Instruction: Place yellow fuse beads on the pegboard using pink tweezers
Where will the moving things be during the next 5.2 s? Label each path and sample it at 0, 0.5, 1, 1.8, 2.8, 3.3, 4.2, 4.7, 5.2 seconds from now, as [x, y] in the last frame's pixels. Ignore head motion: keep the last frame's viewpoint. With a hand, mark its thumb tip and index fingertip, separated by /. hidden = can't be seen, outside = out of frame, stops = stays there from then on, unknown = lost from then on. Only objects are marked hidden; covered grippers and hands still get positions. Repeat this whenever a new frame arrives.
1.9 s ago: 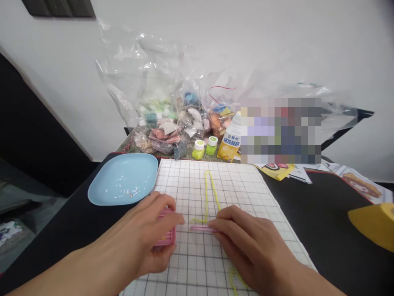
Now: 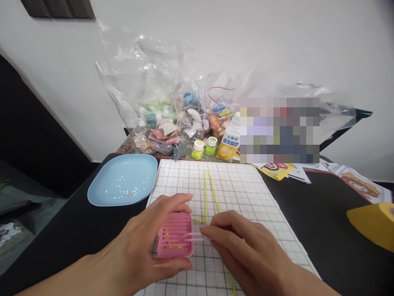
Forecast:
pink ridged bead tray: [175, 235] [181, 242] [182, 243] [169, 235] [166, 239] [167, 238] [168, 237] [172, 235] [173, 235]
pink tweezers: [193, 236] [189, 239] [189, 240] [212, 229] [211, 225] [208, 223] [209, 222] [195, 242] [193, 244]
left hand: [176, 253]/[187, 199] [183, 266]/[185, 199] [189, 273]/[186, 199] [168, 240]/[193, 218] [167, 253]/[186, 242] unknown
right hand: [225, 243]/[202, 232] [225, 249]/[196, 236] [224, 253]/[196, 239] [224, 231]/[216, 228] [219, 229]/[214, 227] [216, 227]/[212, 229] [218, 226]/[211, 222] [223, 247]/[204, 239] [222, 250]/[203, 239]

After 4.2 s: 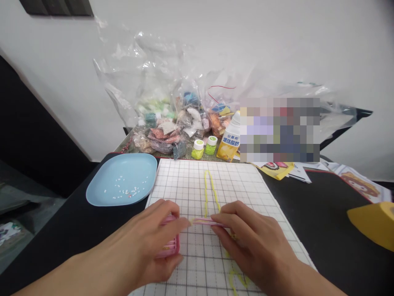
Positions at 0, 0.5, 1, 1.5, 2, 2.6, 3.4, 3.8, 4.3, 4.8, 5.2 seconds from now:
pink ridged bead tray: [167, 237] [172, 236] [172, 236] [172, 234] [172, 234] [173, 236] [169, 229] [170, 238] [167, 235] stops
pink tweezers: [209, 222] [195, 242] [193, 245] [201, 239] [197, 242] [196, 244] [211, 229] [212, 226] [210, 227] [205, 225] [203, 225]
left hand: [166, 249]/[193, 231] [183, 258]/[189, 195] [187, 261]/[186, 195] [183, 255]/[185, 193] [184, 258]/[186, 193] [185, 258]/[185, 194] [176, 239]/[185, 192] [177, 250]/[193, 232] [170, 241]/[185, 240] stops
right hand: [218, 227]/[212, 222] [224, 247]/[204, 239] [223, 251]/[203, 239] [226, 243]/[209, 239] [223, 244]/[205, 238] [224, 248]/[204, 240] [228, 232]/[215, 226] [225, 228]/[214, 226] [222, 230]/[212, 228] [218, 229]/[209, 227] [217, 229]/[207, 227]

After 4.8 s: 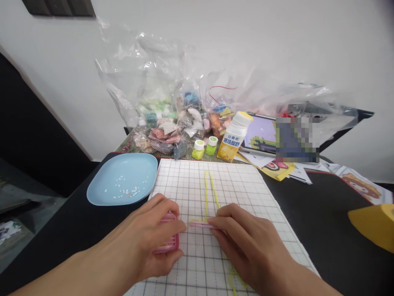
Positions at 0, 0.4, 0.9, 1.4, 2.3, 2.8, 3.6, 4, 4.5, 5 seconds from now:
pink tweezers: [205, 225] [203, 225] [204, 223] [218, 213] [194, 243] [194, 244] [192, 244] [193, 244] [207, 232] [210, 229]
left hand: [168, 239]/[184, 239] [170, 239]/[184, 240] [171, 241]/[185, 239] [173, 237]/[192, 223] [186, 255]/[190, 199] [186, 254]/[189, 196] [186, 255]/[190, 196] [185, 255]/[188, 196] [179, 236]/[188, 196] [171, 246]/[189, 219]
right hand: [218, 229]/[209, 227] [217, 229]/[207, 227] [218, 226]/[208, 224] [225, 219]/[217, 215] [222, 245]/[203, 242] [223, 243]/[203, 241] [219, 247]/[200, 241] [222, 250]/[202, 241] [225, 237]/[211, 228] [222, 232]/[214, 228]

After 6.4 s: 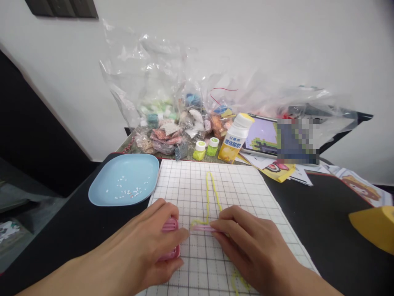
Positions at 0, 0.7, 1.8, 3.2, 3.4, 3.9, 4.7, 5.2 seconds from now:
pink ridged bead tray: [169, 239] [170, 239] [171, 234] [178, 241] [178, 241] [172, 236] stops
pink tweezers: [207, 228] [212, 223] [209, 232] [197, 249] [196, 250] [211, 227] [209, 227] [221, 227]
left hand: [176, 250]/[180, 252] [174, 251]/[185, 247] [177, 245]/[193, 210] [192, 266]/[193, 197] [192, 266]/[193, 197] [174, 236]/[193, 216] [173, 245]/[190, 237] [173, 239]/[192, 221]
right hand: [219, 230]/[212, 231] [222, 228]/[213, 223] [220, 236]/[213, 232] [223, 256]/[204, 244] [223, 258]/[204, 246] [224, 231]/[214, 226] [222, 231]/[211, 226] [227, 227]/[224, 229]

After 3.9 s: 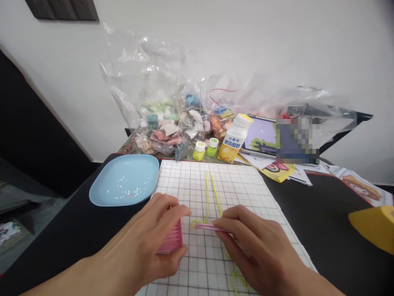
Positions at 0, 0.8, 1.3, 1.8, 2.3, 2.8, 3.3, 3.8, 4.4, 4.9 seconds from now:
pink tweezers: [211, 227] [208, 226] [220, 227] [219, 228] [216, 228] stops
left hand: [174, 236]/[193, 216] [173, 245]/[189, 237] [172, 239]/[192, 220] [174, 235]/[191, 214] stops
right hand: [223, 231]/[213, 226] [221, 230]/[210, 226] [226, 227]/[223, 229] [227, 228]/[225, 230] [224, 230]/[221, 230] [224, 229]/[218, 227] [226, 229]/[221, 226] [232, 234]/[221, 232] [229, 229]/[223, 227] [227, 229]/[220, 226]

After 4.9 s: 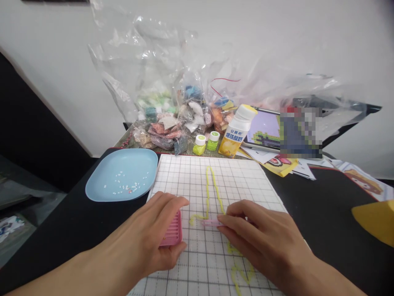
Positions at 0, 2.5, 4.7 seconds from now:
pink ridged bead tray: [172, 229] [166, 213] [163, 224]
pink tweezers: [215, 222] hidden [278, 140]
left hand: [173, 231]/[191, 207] [178, 217]/[182, 190] [164, 238]/[168, 244]

